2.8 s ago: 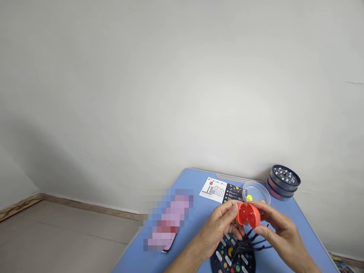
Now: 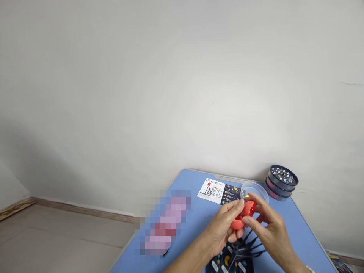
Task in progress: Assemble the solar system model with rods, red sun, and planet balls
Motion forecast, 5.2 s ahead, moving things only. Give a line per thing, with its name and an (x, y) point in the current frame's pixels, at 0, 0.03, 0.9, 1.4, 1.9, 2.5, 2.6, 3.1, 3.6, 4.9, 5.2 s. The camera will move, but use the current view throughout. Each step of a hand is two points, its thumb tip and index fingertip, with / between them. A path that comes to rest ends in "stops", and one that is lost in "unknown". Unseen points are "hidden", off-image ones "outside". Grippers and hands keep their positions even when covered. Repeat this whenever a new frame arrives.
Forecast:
left hand: (246, 199)/(248, 212) (245, 198)/(246, 211) (249, 220)/(251, 206) (241, 205)/(246, 202) (240, 203)/(249, 208) (241, 205)/(250, 208) (241, 205)/(251, 209) (242, 206)/(251, 210) (239, 204)/(249, 213) (238, 200)/(248, 213) (238, 201)/(249, 213)
right hand: (245, 215)/(247, 196) (246, 214)/(248, 195) (251, 210)/(245, 195) (245, 218)/(239, 201) (244, 220)/(244, 200) (245, 219)/(245, 201) (246, 219)/(245, 202) (245, 221)/(244, 203) stops

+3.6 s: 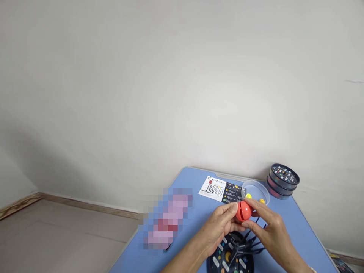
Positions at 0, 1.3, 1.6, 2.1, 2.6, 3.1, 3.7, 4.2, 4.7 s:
left hand: (240, 202)/(250, 211) (238, 198)/(249, 211) (239, 198)/(249, 211) (239, 199)/(249, 212) (241, 201)/(249, 211) (243, 205)/(252, 207) (246, 213)/(249, 203) (246, 215)/(249, 205) (245, 210)/(247, 205)

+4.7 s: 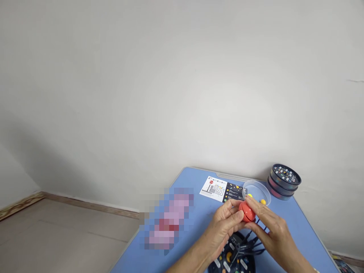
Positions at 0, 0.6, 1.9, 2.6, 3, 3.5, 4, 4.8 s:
red two-piece sun ball: (247, 212) (247, 213) (248, 211) (250, 208) (247, 213) (248, 215) (248, 217) (254, 220)
left hand: (246, 211)/(248, 206) (247, 211)/(248, 206) (250, 223)/(248, 202) (248, 216)/(247, 201) (251, 221)/(249, 202) (253, 221)/(254, 207) (248, 208)/(249, 210) (242, 257)/(242, 241)
right hand: (248, 224)/(246, 200) (250, 219)/(245, 200) (250, 212)/(247, 198) (251, 216)/(250, 199) (246, 224)/(247, 202) (249, 225)/(249, 211) (246, 229)/(247, 202) (257, 230)/(247, 205)

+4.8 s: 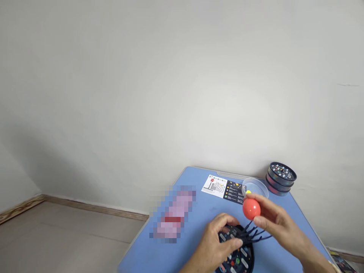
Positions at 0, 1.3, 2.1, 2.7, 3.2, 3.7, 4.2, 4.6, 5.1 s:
red two-piece sun ball: (251, 209) (244, 222) (244, 223) (243, 225) (242, 228) stops
left hand: (242, 242)/(242, 228) (239, 242)/(243, 239) (240, 241)/(243, 240) (240, 241)/(243, 240) (246, 235)/(246, 237) (246, 235)/(245, 237) (241, 240)/(242, 236) (244, 239)/(244, 240) (247, 239)/(248, 240)
right hand: (254, 216)/(246, 197) (245, 224)/(238, 208) (244, 229)/(239, 210) (242, 235)/(238, 212) (243, 238)/(232, 220) (242, 238)/(231, 222) (254, 240)/(247, 206) (261, 239)/(261, 212) (251, 228)/(245, 222)

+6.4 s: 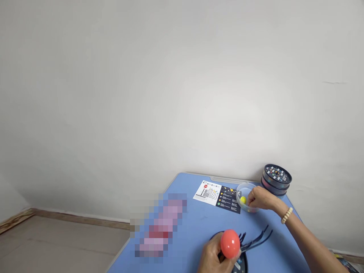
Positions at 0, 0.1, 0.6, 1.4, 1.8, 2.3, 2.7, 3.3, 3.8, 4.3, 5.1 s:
tiny yellow planet ball: hidden hidden hidden hidden (251, 201) (241, 226) (240, 231) stops
left hand: (238, 249)/(230, 256) (238, 250)/(230, 257) (237, 250)/(230, 258) (235, 249)/(228, 258) (234, 247)/(229, 257) (234, 246)/(230, 258) stops

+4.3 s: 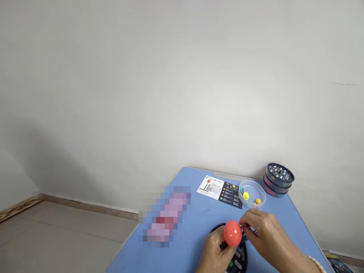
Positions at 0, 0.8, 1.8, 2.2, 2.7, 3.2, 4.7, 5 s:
right hand: (249, 226)/(239, 230) (248, 226)/(241, 230) (243, 227)/(240, 230) (245, 224)/(241, 231) (245, 224)/(242, 231) (244, 226)/(240, 228) (244, 233)/(240, 233) (246, 229)/(241, 229)

